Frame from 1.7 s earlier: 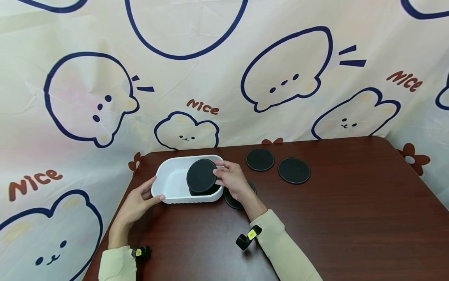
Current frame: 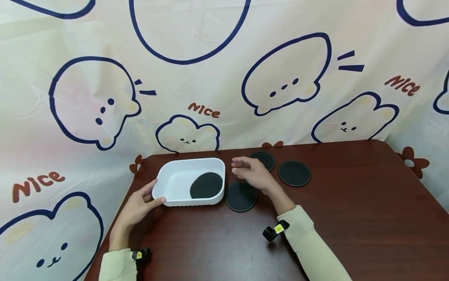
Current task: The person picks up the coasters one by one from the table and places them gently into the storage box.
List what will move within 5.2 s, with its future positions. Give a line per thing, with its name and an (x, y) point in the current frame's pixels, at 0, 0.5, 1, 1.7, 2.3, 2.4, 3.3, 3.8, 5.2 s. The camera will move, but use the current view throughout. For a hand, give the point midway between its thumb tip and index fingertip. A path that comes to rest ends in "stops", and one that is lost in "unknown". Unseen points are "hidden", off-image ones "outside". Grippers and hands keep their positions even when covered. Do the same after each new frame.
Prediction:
round black coaster: (295, 173) (295, 173) (295, 173) (295, 173) (295, 173) (295, 173) (293, 173) (298, 168) (312, 163)
right hand: (228, 165) (248, 160) (270, 156) (295, 157) (305, 158) (304, 158) (293, 170) (299, 163) (321, 156)

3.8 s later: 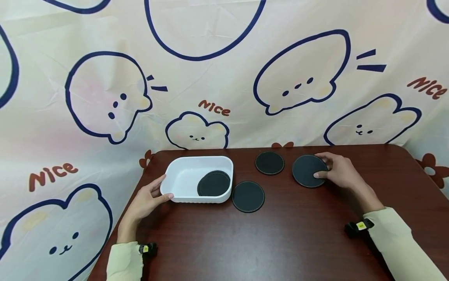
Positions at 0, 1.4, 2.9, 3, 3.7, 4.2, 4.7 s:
round black coaster: (309, 171) (325, 166) (293, 168) (289, 168) (265, 165) (245, 167) (229, 166)
right hand: (310, 166) (334, 159) (301, 162) (297, 162) (273, 159) (253, 160) (238, 159)

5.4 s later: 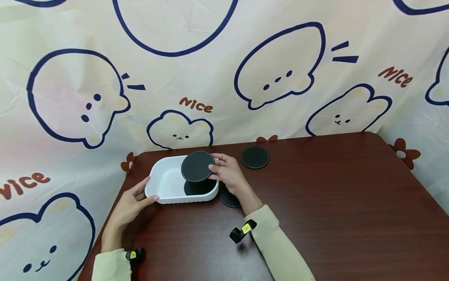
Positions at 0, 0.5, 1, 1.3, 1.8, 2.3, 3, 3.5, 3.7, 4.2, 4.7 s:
round black coaster: (198, 166) (197, 165) (195, 170) (196, 173) (198, 177) (203, 181) stops
right hand: (205, 160) (203, 160) (201, 164) (202, 165) (200, 166) (206, 161) (235, 153) (251, 151) (259, 151) (271, 152) (268, 154)

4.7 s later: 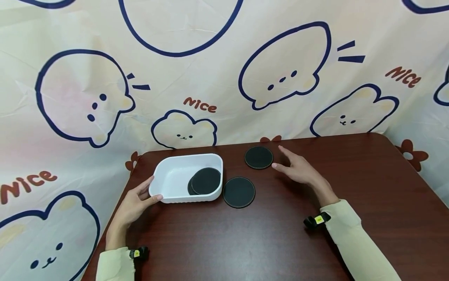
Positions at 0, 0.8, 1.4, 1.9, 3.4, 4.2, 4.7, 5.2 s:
round black coaster: (259, 158) (259, 158) (257, 158) (257, 158) (268, 161) (278, 159) (283, 159) (288, 161)
right hand: (271, 155) (264, 152) (256, 152) (257, 152) (272, 152) (287, 152) (292, 153) (297, 157)

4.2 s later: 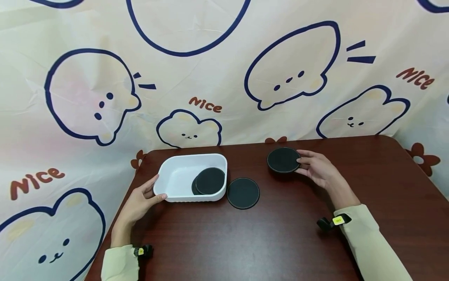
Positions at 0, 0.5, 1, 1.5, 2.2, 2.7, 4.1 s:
round black coaster: (283, 160) (288, 161) (294, 163) (287, 166) (283, 162) (272, 164) (222, 169)
right hand: (293, 153) (298, 154) (303, 159) (297, 159) (292, 156) (280, 158) (232, 162)

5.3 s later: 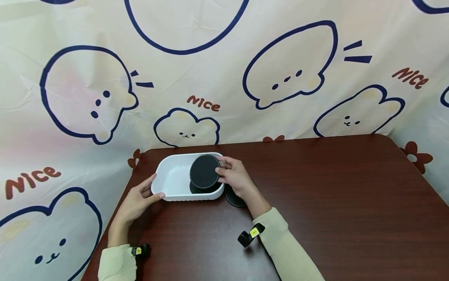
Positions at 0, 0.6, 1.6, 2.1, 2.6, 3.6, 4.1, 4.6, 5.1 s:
right hand: (211, 163) (209, 163) (210, 163) (208, 160) (229, 161) (271, 164) (287, 169) (282, 168) unknown

